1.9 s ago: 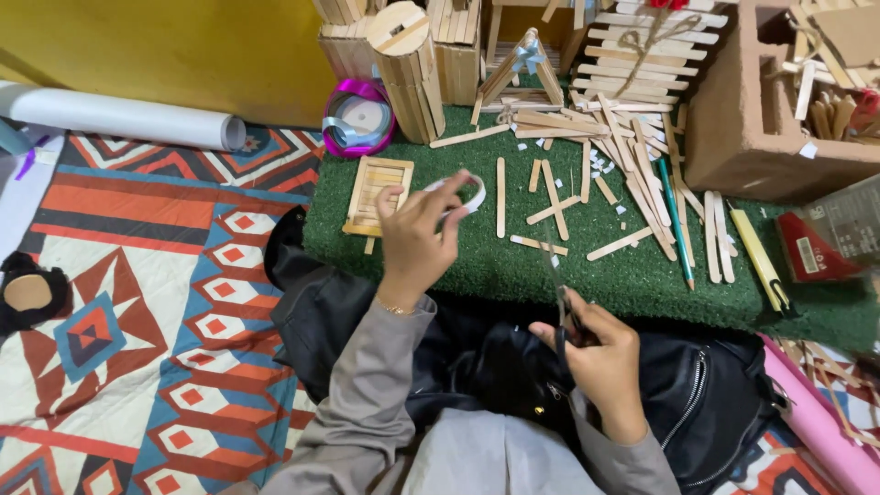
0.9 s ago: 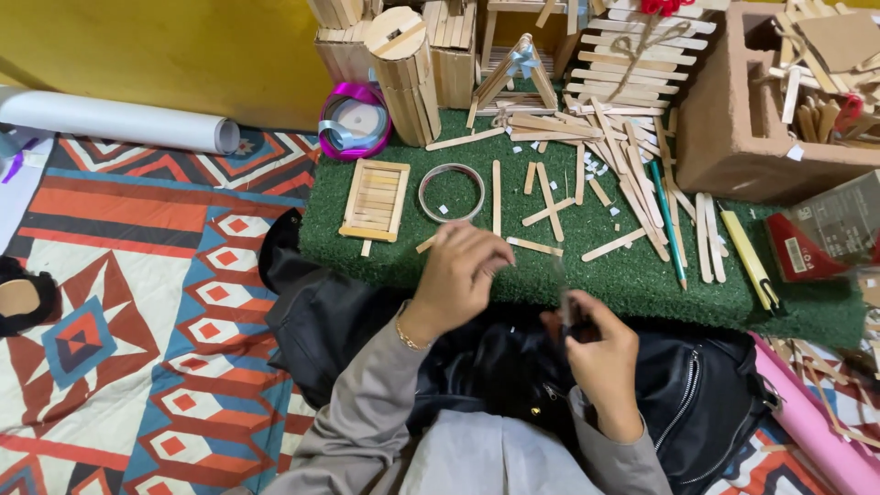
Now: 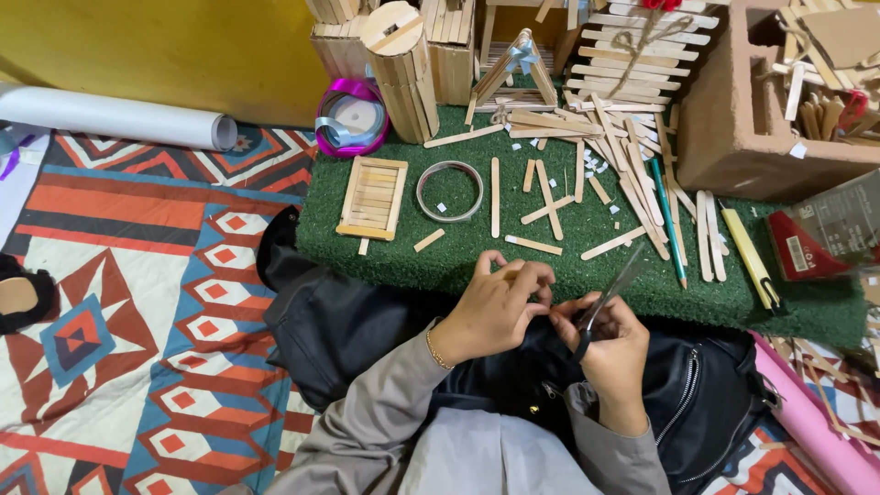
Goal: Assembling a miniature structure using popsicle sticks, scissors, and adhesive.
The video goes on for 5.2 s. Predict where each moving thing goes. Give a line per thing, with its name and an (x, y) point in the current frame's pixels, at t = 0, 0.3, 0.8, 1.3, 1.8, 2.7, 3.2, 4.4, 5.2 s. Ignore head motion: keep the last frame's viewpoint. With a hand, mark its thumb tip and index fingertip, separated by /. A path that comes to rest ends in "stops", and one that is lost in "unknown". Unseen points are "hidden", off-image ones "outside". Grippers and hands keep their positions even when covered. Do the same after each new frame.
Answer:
black-handled scissors: (602, 302) (618, 299) (620, 285) (612, 286) (579, 294) (606, 251) (613, 250) (606, 247) (610, 256)
cut popsicle stick with taped ends: (533, 245) (533, 245) (540, 274) (542, 284) (541, 287) (548, 257) stops
cut popsicle stick: (547, 209) (547, 209) (547, 209) (547, 209) (547, 209) (547, 209) (547, 209) (552, 212) (514, 201)
left hand: (548, 308)/(545, 282) (533, 260)/(524, 235) (545, 277)/(545, 270) (547, 286)/(550, 281) (540, 289)/(550, 287) (532, 190)/(523, 178) (519, 193)/(522, 189) (540, 215)/(534, 203) (507, 218)/(510, 194)
right hand: (548, 319)/(577, 305) (561, 314)/(591, 302) (565, 292)/(594, 285) (562, 288)/(591, 285) (563, 289)/(584, 286) (578, 265)/(601, 247) (583, 256)/(611, 238) stops

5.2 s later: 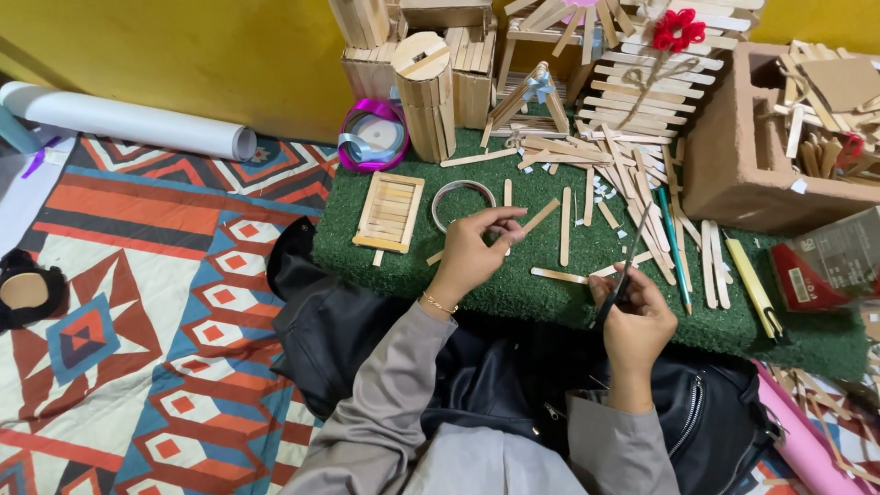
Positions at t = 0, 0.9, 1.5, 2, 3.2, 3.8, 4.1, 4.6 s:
black-handled scissors: (620, 278) (600, 285) (625, 282) (610, 281) (561, 310) stops
cut popsicle stick: (536, 220) (540, 248) (562, 281) (569, 286) (551, 296) stops
left hand: (522, 236)/(525, 214) (547, 261)/(542, 258) (555, 286)/(540, 286) (561, 297)/(561, 290) (560, 273)/(554, 271) stops
right hand: (589, 280)/(620, 264) (558, 298)/(581, 273) (569, 292)/(601, 269) (569, 297)/(596, 266) (536, 332)/(550, 305) (549, 330)/(546, 312) (541, 335)/(546, 312) (539, 332)/(550, 306)

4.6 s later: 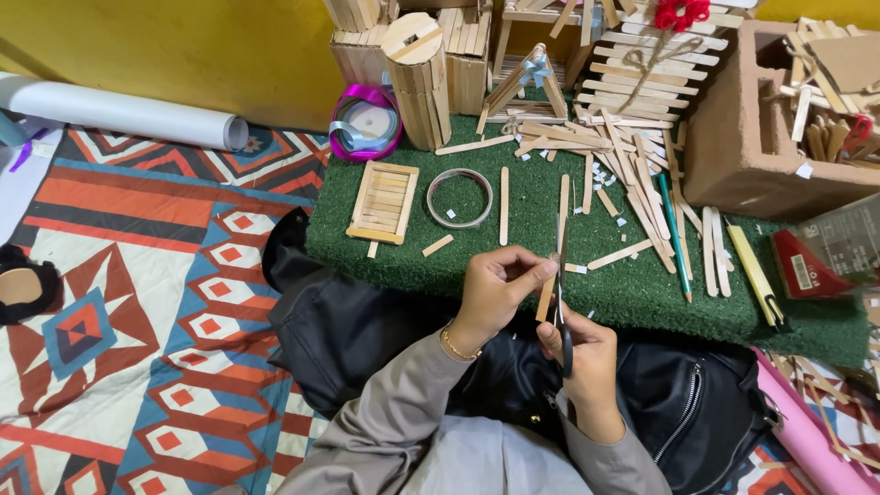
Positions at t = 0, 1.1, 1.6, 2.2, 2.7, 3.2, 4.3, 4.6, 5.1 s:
black-handled scissors: (560, 302) (587, 291) (587, 292) (579, 292) (558, 291) (560, 298) (517, 323) stops
white tape roll: (459, 198) (459, 198) (459, 198) (474, 231) (488, 283) (481, 291) (467, 288) stops
cut popsicle stick: (547, 289) (518, 246) stops
left hand: (555, 264)/(553, 265) (514, 237)/(510, 227) (514, 230)/(523, 226) (484, 253)/(485, 243) (513, 309)/(506, 297) (501, 301)/(499, 290) (483, 279)/(485, 279) stops
right hand: (537, 324)/(549, 297) (566, 314)/(562, 288) (564, 313)/(562, 288) (540, 312)/(561, 276) (518, 310)/(543, 273) (526, 300)/(549, 269) (499, 348)/(501, 313) stops

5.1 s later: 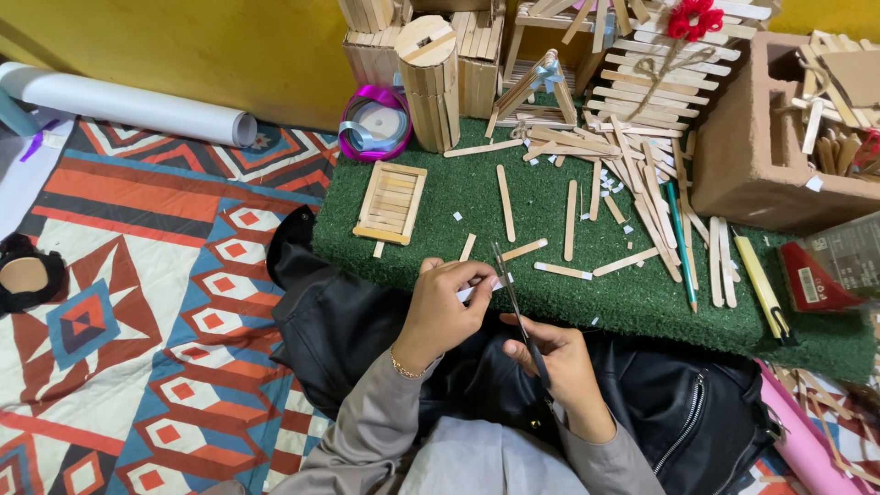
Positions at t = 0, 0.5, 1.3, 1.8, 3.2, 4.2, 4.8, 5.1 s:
black-handled scissors: (520, 325) (518, 316) (516, 336) (507, 341) (570, 215) (702, 199) (550, 280) (574, 270)
white tape roll: (473, 290) (472, 291) (459, 254) (457, 250) (422, 249) (442, 253) (456, 259) (470, 254)
short popsicle stick piece: (467, 247) (467, 247) (467, 247) hidden (531, 212) hidden hidden hidden
left hand: (489, 283)/(493, 282) (485, 285)/(489, 281) (480, 304)/(478, 295) (460, 293)/(465, 293) (437, 272)/(441, 277) (473, 281)/(471, 277) (490, 287)/(488, 287) (501, 268)/(491, 257)
right hand: (506, 348)/(505, 322) (510, 349)/(508, 320) (507, 377)/(518, 325) (507, 382)/(510, 333) (541, 210)/(566, 187) (673, 206)/(694, 189) (492, 295)/(535, 285) (518, 277)/(558, 272)

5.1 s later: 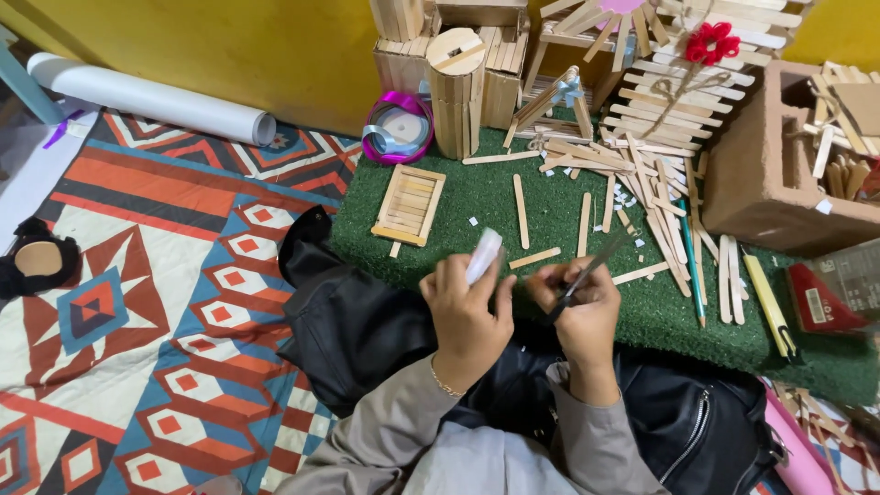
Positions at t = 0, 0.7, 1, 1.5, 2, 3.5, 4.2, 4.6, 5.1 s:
black-handled scissors: (583, 278) (570, 280) (560, 288) (569, 294) (570, 296) (604, 272) (573, 249) (559, 271) (531, 328)
white tape roll: (484, 257) (475, 232) (473, 233) (478, 237) (480, 239) (462, 247) (456, 261) (481, 273) (461, 280)
cut popsicle stick: (535, 257) (544, 262) (546, 263) (549, 259) (552, 260) (519, 267) (517, 268) (523, 263) (523, 263)
left hand: (513, 272)/(504, 261) (521, 271)/(511, 269) (520, 267)/(516, 271) (520, 273)/(522, 268) (521, 272)/(524, 268) (489, 258)/(487, 258) (466, 264)/(466, 250) (494, 285)/(501, 271) (470, 274)/(475, 273)
right hand: (528, 283)/(567, 280) (532, 278)/(563, 277) (523, 278)/(555, 283) (522, 275)/(555, 287) (521, 276)/(555, 290) (541, 273)/(582, 273) (549, 265)/(569, 251) (510, 282)/(544, 269) (499, 323)/(525, 277)

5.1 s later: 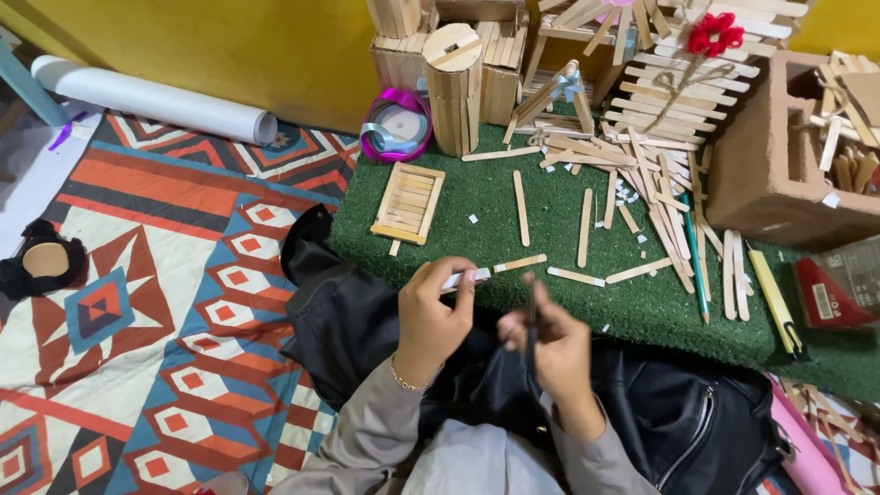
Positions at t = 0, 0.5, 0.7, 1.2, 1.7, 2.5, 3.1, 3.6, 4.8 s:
black-handled scissors: (532, 327) (499, 332) (500, 326) (500, 322) (507, 316) (581, 307) (535, 305) (535, 314) (649, 318)
white tape roll: (461, 279) (463, 283) (466, 287) (466, 286) (468, 283) (466, 223) (474, 215) stops
left hand: (470, 272)/(475, 272) (475, 283)/(476, 276) (481, 283)/(479, 279) (481, 282)/(481, 279) (484, 279)/(484, 275) (462, 257)/(486, 230) (506, 258)/(514, 251) (507, 280)/(512, 282) (519, 267)/(514, 250)
right hand: (500, 321)/(527, 275) (479, 355)/(483, 312) (482, 350)/(484, 312) (485, 344)/(483, 314) (496, 344)/(493, 313) (563, 342)/(556, 294) (559, 352)/(551, 296) (543, 345)/(544, 300) (592, 327)/(625, 320)

